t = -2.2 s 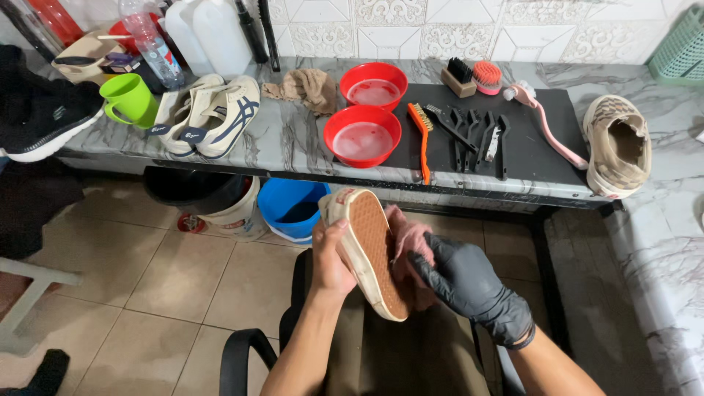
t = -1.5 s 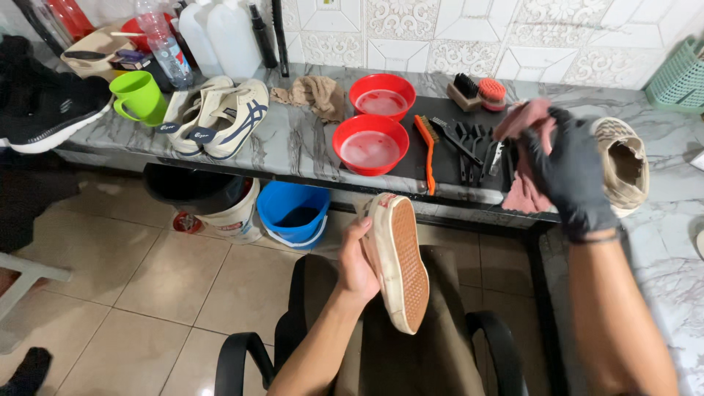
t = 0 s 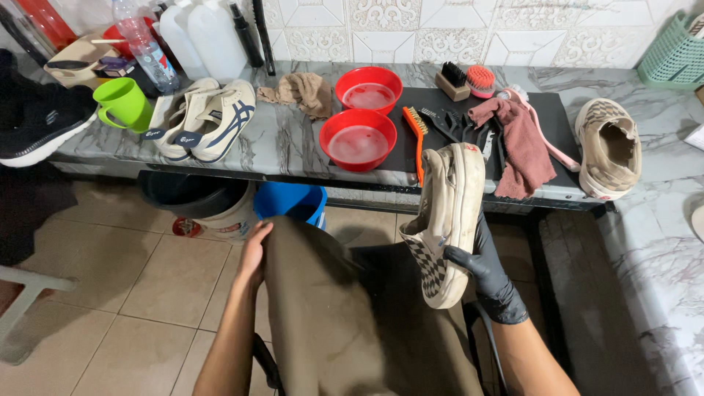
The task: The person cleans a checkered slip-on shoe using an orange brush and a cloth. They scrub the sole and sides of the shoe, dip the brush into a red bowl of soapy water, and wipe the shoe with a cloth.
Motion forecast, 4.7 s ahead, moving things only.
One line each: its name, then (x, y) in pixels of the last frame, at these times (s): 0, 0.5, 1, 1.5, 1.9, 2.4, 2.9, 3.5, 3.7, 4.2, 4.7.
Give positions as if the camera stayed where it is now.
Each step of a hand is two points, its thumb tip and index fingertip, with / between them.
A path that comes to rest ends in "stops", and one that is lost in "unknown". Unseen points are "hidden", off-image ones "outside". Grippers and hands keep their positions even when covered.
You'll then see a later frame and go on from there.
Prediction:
checkered slip-on shoe: (449, 225) (405, 239) (376, 260) (373, 248) (359, 253) (353, 271) (368, 290) (382, 295) (386, 293) (381, 288) (373, 282)
orange long-handled brush: (418, 141) (418, 141) (417, 140) (400, 76) (381, 90) (374, 138) (402, 151) (400, 207) (410, 181) (408, 184) (391, 244)
left hand: (275, 225)/(268, 224) (372, 259)/(361, 219) (387, 237)/(375, 213) (371, 224)/(369, 203) (346, 225)/(343, 202) (327, 218)/(312, 202) (353, 220)/(352, 204) (379, 224)/(385, 212) (380, 223)/(386, 211) (374, 219)/(380, 206) (368, 211)/(373, 196)
right hand: (449, 253)/(466, 204) (398, 268)/(424, 208) (407, 150)/(429, 150) (423, 84)/(423, 86) (391, 102)/(405, 92) (390, 148)/(401, 139) (435, 147)/(421, 138) (386, 199)/(414, 197) (404, 175)/(417, 163) (397, 174)/(423, 172) (380, 242)/(400, 239)

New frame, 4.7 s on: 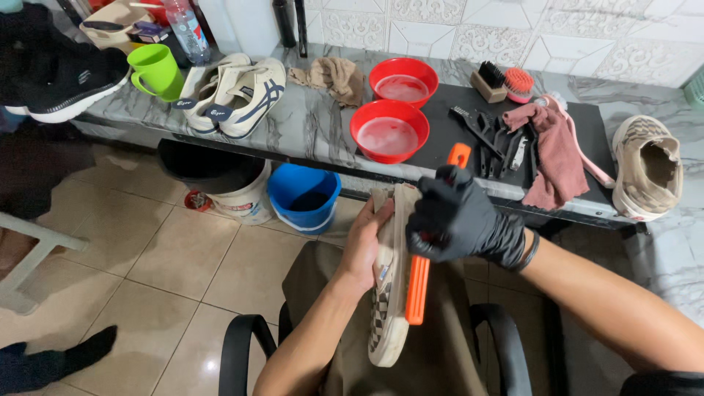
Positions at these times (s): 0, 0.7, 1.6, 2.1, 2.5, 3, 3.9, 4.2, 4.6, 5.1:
checkered slip-on shoe: (392, 277) (395, 278) (391, 274) (401, 282) (391, 274) (397, 274) (391, 274) (393, 254) (391, 226) (375, 208)
orange long-handled brush: (426, 242) (434, 229) (421, 247) (434, 204) (419, 251) (440, 201) (431, 226) (455, 99) (424, 86) (421, 115)
left hand: (395, 205)/(400, 191) (397, 209)/(401, 192) (400, 209)/(404, 195) (399, 213)/(404, 199) (398, 210)/(403, 198) (391, 205)/(394, 192) (386, 208)/(388, 192) (399, 208)/(395, 195) (399, 229)/(387, 235) (383, 220)/(374, 210)
right hand: (405, 238)/(425, 238) (419, 221)/(433, 215) (403, 240)/(425, 243) (418, 196)/(439, 196) (397, 244)/(425, 247) (431, 182)/(451, 188) (423, 207)/(443, 212) (468, 89)/(474, 88) (433, 96)/(439, 93) (436, 129)/(423, 112)

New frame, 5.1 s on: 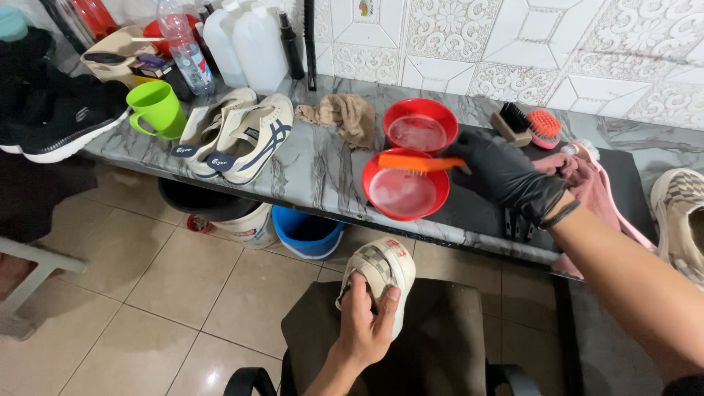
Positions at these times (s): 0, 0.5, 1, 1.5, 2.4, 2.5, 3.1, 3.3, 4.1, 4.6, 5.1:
checkered slip-on shoe: (385, 280) (401, 366) (417, 383) (414, 378) (409, 375) (408, 370) stops
orange long-handled brush: (435, 164) (474, 191) (467, 261) (465, 271) (465, 285) (465, 283) (459, 279) (458, 279) (479, 255) (442, 330) (464, 263)
left hand: (394, 298)/(384, 281) (393, 308)/(386, 276) (423, 314)/(400, 285) (416, 307)/(392, 282) (405, 302)/(407, 283) (402, 303)/(400, 282) (410, 305)/(387, 277) (405, 298)/(407, 283) (407, 294)/(411, 284) (405, 291)/(413, 287) (401, 287)/(401, 281)
right hand: (451, 180)/(437, 161) (488, 209)/(479, 181) (451, 255)/(487, 257) (461, 248)/(488, 257) (443, 277)/(467, 281) (442, 278)/(474, 281) (436, 276)/(462, 275) (435, 275)/(464, 275) (463, 246)/(486, 237) (424, 322)/(457, 326) (426, 316)/(453, 307)

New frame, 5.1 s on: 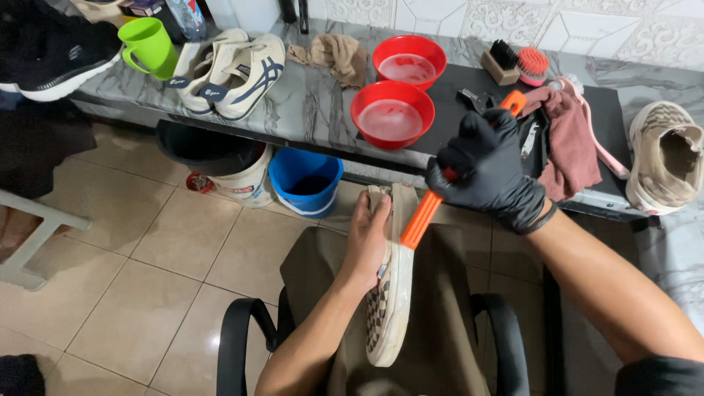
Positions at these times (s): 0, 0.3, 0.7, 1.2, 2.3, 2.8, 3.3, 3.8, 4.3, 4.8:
checkered slip-on shoe: (393, 275) (392, 272) (384, 270) (389, 268) (388, 267) (383, 262) (390, 268) (374, 263) (384, 263) (384, 251)
pink cloth: (568, 140) (568, 140) (568, 140) (568, 140) (568, 140) (568, 140) (568, 140) (568, 140) (566, 136) (624, 143)
orange long-handled brush: (445, 181) (445, 182) (412, 250) (421, 214) (425, 220) (415, 255) (446, 190) (518, 108) (475, 132) (475, 132)
left hand: (387, 203)/(387, 200) (385, 205)/(389, 203) (383, 203)/(389, 200) (386, 197)/(391, 196) (383, 201)/(381, 192) (379, 192)/(384, 189) (383, 196)/(388, 195) (366, 198)/(355, 183) (367, 207)/(347, 193) (366, 195)/(349, 177)
right hand: (409, 230)/(435, 223) (422, 184)/(450, 190) (392, 242)/(418, 245) (405, 206)/(429, 208) (409, 224)/(433, 213) (398, 247)/(432, 251) (436, 172)/(461, 183) (521, 122)/(531, 118) (570, 129)/(580, 148) (682, 128)/(686, 116)

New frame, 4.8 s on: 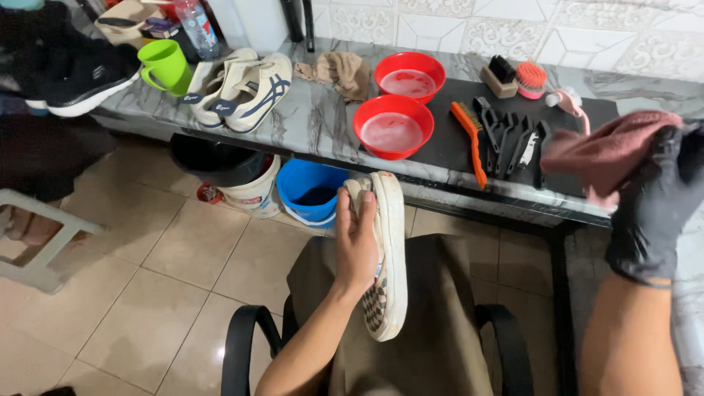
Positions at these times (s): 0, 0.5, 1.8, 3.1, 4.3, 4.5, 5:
checkered slip-on shoe: (385, 257) (375, 246) (380, 246) (379, 258) (371, 216) (377, 230) (380, 252)
pink cloth: (611, 152) (391, 257) (399, 283) (594, 165) stops
orange long-handled brush: (473, 141) (473, 141) (473, 141) (476, 126) (423, 130) (422, 126) (474, 170)
left hand: (366, 203)/(351, 186) (363, 199)/(350, 189) (366, 212)/(364, 205) (365, 220)/(368, 200) (375, 216)/(367, 221) (372, 224)/(368, 224) (371, 220)/(375, 223)
right hand: (677, 137)/(680, 126) (392, 256)/(396, 229) (394, 256)/(399, 239) (477, 144)/(491, 150) (439, 139)/(453, 128) (434, 142)/(449, 122) (488, 181)/(473, 174)

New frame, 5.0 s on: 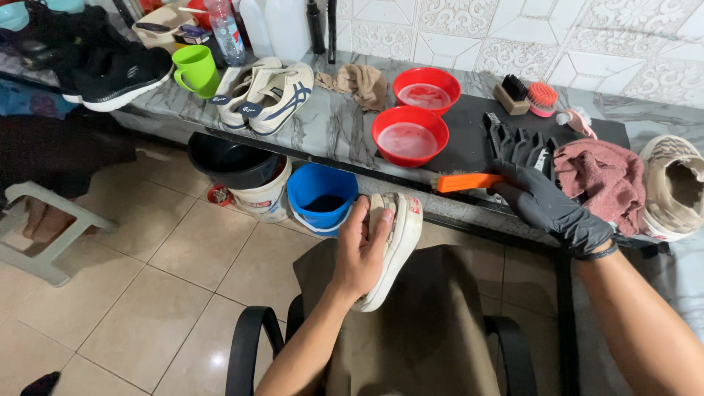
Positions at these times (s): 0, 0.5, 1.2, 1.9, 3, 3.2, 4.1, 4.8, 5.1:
checkered slip-on shoe: (394, 247) (413, 260) (415, 263) (411, 268) (403, 278) (402, 278) (406, 275) (403, 272) (400, 274)
orange long-handled brush: (484, 179) (468, 188) (481, 177) (461, 217) (477, 201) (476, 199) (489, 197) (484, 204) (467, 212)
left hand: (387, 216)/(390, 220) (421, 236)/(413, 248) (417, 236)/(409, 253) (419, 237)/(417, 248) (408, 224)/(409, 235) (403, 224)/(405, 234) (413, 238)/(413, 250) (400, 238)/(408, 236) (397, 239)/(407, 241)
right hand: (498, 190)/(484, 183) (449, 177)/(472, 185) (466, 169)/(489, 176) (447, 202)/(478, 216) (477, 184)/(488, 192) (473, 188)/(486, 194) (483, 190)/(492, 199) (484, 190)/(488, 210) (472, 189)/(477, 210)

